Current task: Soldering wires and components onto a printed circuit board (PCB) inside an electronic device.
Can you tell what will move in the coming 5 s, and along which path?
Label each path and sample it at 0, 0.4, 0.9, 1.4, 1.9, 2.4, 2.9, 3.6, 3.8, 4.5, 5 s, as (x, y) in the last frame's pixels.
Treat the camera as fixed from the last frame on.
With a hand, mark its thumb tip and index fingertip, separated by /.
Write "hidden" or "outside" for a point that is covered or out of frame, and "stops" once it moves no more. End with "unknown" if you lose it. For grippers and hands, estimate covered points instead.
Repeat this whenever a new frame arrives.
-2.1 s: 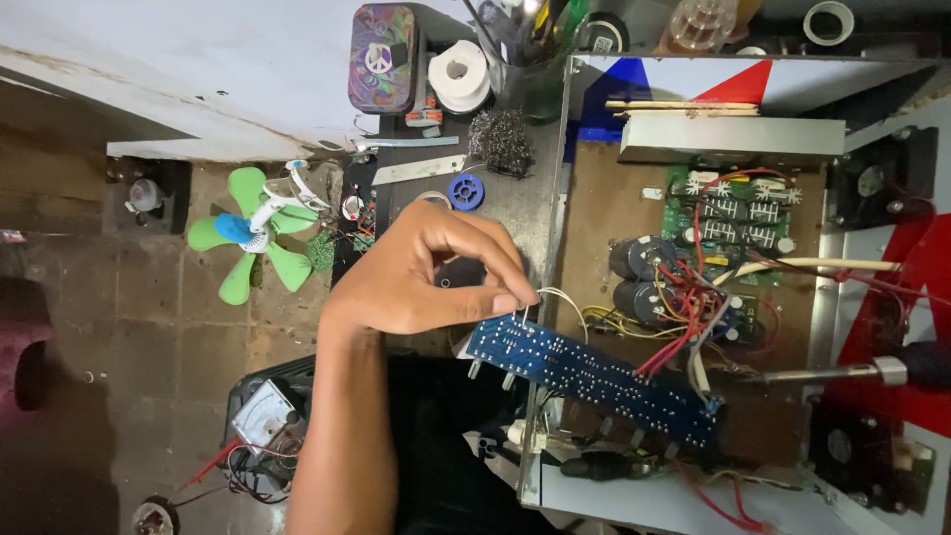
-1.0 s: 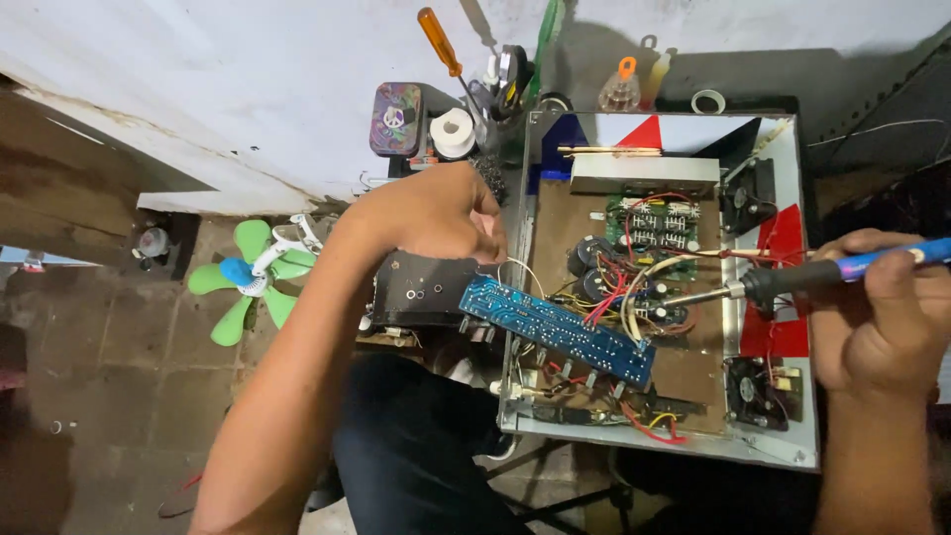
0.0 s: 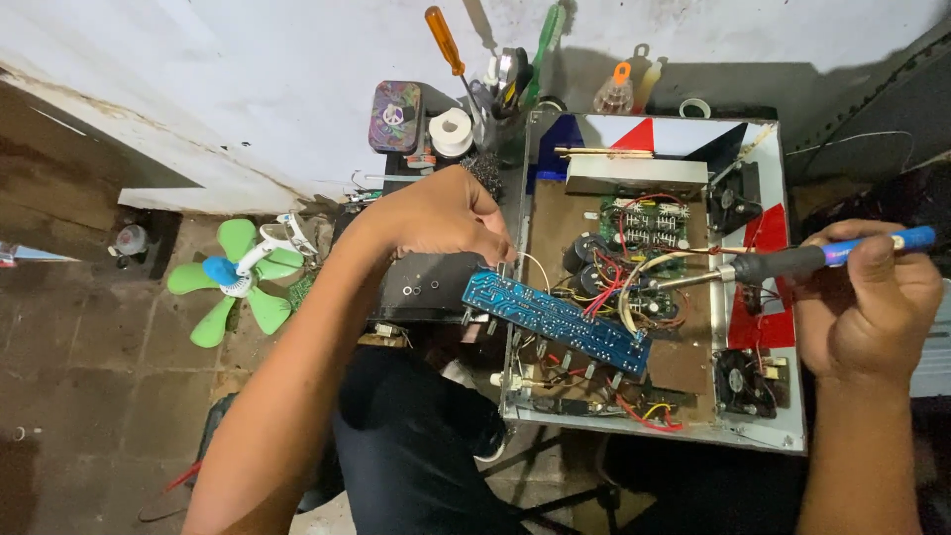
blue-handled soldering iron: (795, 262) (740, 236) (715, 163) (848, 240) (926, 277) (946, 304) outside outside outside (943, 340) (926, 336)
long blue circuit board: (557, 322) (557, 322) (557, 322) (557, 322) (572, 323) (581, 311) (677, 332) (736, 374) (744, 376) (724, 364) (722, 365)
left hand: (506, 258)/(500, 260) (507, 255)/(511, 259) (500, 252)/(506, 264) (525, 244)/(529, 245) (552, 354)/(573, 292) (561, 340)/(564, 285) (681, 354)/(611, 335) (777, 396)/(700, 372) (788, 395)/(705, 371) (728, 359)/(688, 372) (723, 356)/(684, 363)
right hand: (867, 239)/(836, 238) (796, 200)/(775, 210) (787, 104)/(755, 133) outside/(903, 220) outside outside outside outside outside outside outside

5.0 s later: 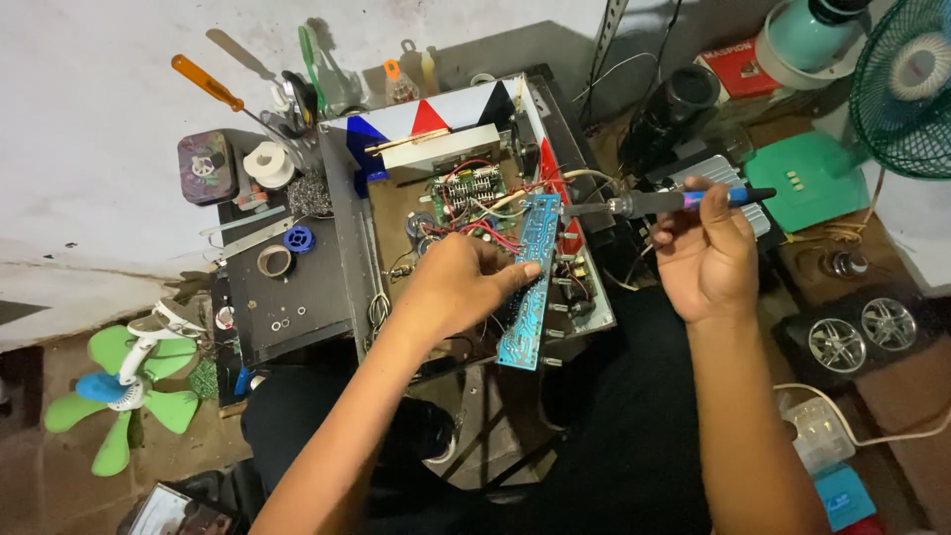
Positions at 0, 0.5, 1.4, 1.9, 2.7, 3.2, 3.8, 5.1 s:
blue-handled soldering iron: (664, 202) (658, 210) (650, 228) (654, 231) (651, 236) (649, 236) stops
thin white wires: hidden hidden (471, 308) (468, 325) (467, 328) (467, 326) (469, 322) (472, 315)
left hand: (525, 273)/(506, 292) (507, 264)/(501, 290) (463, 323)/(476, 320) (463, 337)/(463, 330) (464, 334)/(461, 334) (461, 332)/(462, 326) (462, 330)/(458, 326) (460, 321)/(465, 316)
right hand: (721, 187)/(689, 184) (710, 192)/(678, 189) (699, 204)/(675, 205) (700, 208)/(680, 208) (700, 211)/(676, 212) (695, 209)/(671, 210) (694, 214)/(677, 206) (691, 214)/(665, 215)

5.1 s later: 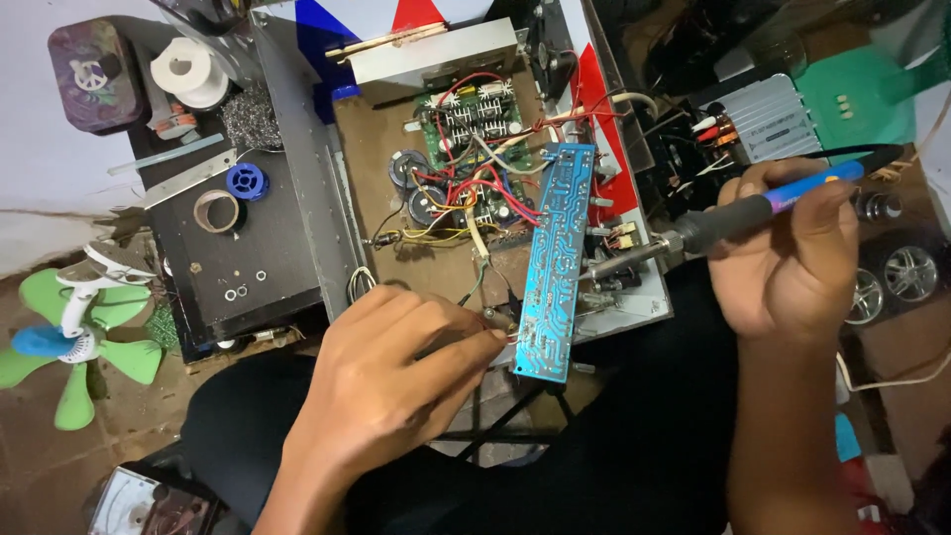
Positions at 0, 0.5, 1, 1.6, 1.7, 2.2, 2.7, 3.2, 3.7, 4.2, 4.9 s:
blue-handled soldering iron: (741, 215) (743, 215) (741, 216) (738, 217) (738, 217) (736, 216) (735, 217) (733, 219) (721, 230) (691, 209) (624, 200)
left hand: (493, 348)/(496, 336) (490, 349)/(493, 345) (492, 354)/(487, 350) (492, 355)/(486, 357) (491, 357)/(484, 357) stops
right hand: (834, 187)/(775, 179) (834, 189)/(780, 176) (831, 190)/(776, 181) (821, 193)/(776, 181) (824, 192)/(778, 177) (820, 189)/(775, 178) (815, 191)/(771, 179) (817, 192)/(774, 183) (805, 199)/(761, 187) (777, 126)/(724, 153) (657, 116)/(629, 149)

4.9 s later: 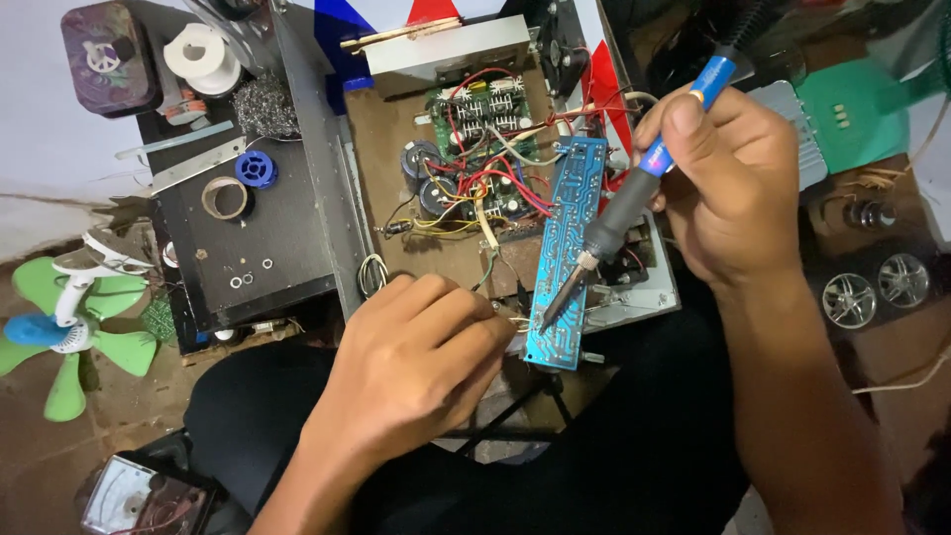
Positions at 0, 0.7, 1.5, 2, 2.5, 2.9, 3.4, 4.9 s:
blue-handled soldering iron: (639, 189) (623, 190) (619, 190) (624, 186) (618, 189) (617, 190) (618, 189) (638, 179)
right hand: (675, 105)/(645, 140) (653, 105)/(630, 135) (648, 105)/(625, 135) (658, 95)/(630, 130) (648, 101)/(624, 133) (645, 104)/(626, 133) (648, 102)/(625, 132) (681, 87)/(648, 123)

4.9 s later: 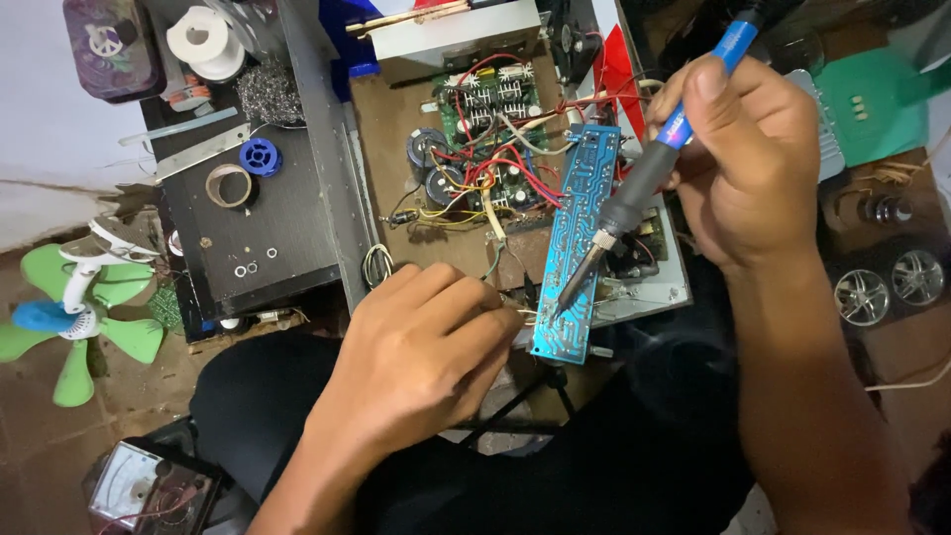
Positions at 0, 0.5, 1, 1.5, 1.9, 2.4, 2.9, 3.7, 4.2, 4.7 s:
blue-handled soldering iron: (652, 169) (665, 163) (675, 158) (679, 157) (734, 117) (906, 29) (906, 57) outside outside outside
left hand: (515, 323)/(496, 330) (519, 323)/(504, 325) (520, 324)/(509, 323) (528, 326)/(517, 317) (503, 319)/(508, 315) (466, 305)/(476, 285) (369, 244)/(379, 222) (501, 320)/(513, 285) (529, 333)/(548, 298) (506, 311)/(564, 253)
right hand: (701, 72)/(665, 111) (720, 61)/(678, 106) (741, 54)/(691, 105) (747, 53)/(695, 102) (846, 29)/(780, 64) outside outside/(949, 88) (818, 32)/(820, 10) (833, 40)/(831, 15) (833, 36)/(829, 11)

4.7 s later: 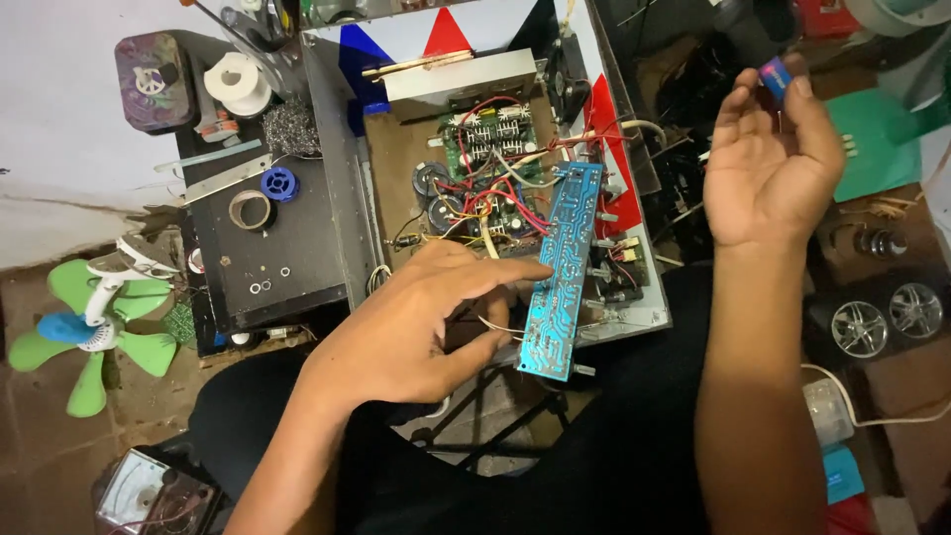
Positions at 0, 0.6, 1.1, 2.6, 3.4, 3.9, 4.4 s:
blue-handled soldering iron: (753, 45) (758, 42) (758, 43) (732, 246) (685, 247) (696, 278) (686, 273)
left hand: (493, 329)/(546, 278) (526, 357)/(535, 321) (529, 356)/(525, 336) (538, 398)/(519, 319) (540, 391)/(516, 317) (542, 388)/(521, 305) (541, 389)/(523, 306)
right hand: (794, 89)/(792, 67) (799, 90)/(797, 67) (798, 86)/(798, 63) (803, 207)/(762, 215) (771, 207)/(725, 215) (782, 241)/(737, 249) (770, 237)/(728, 243)

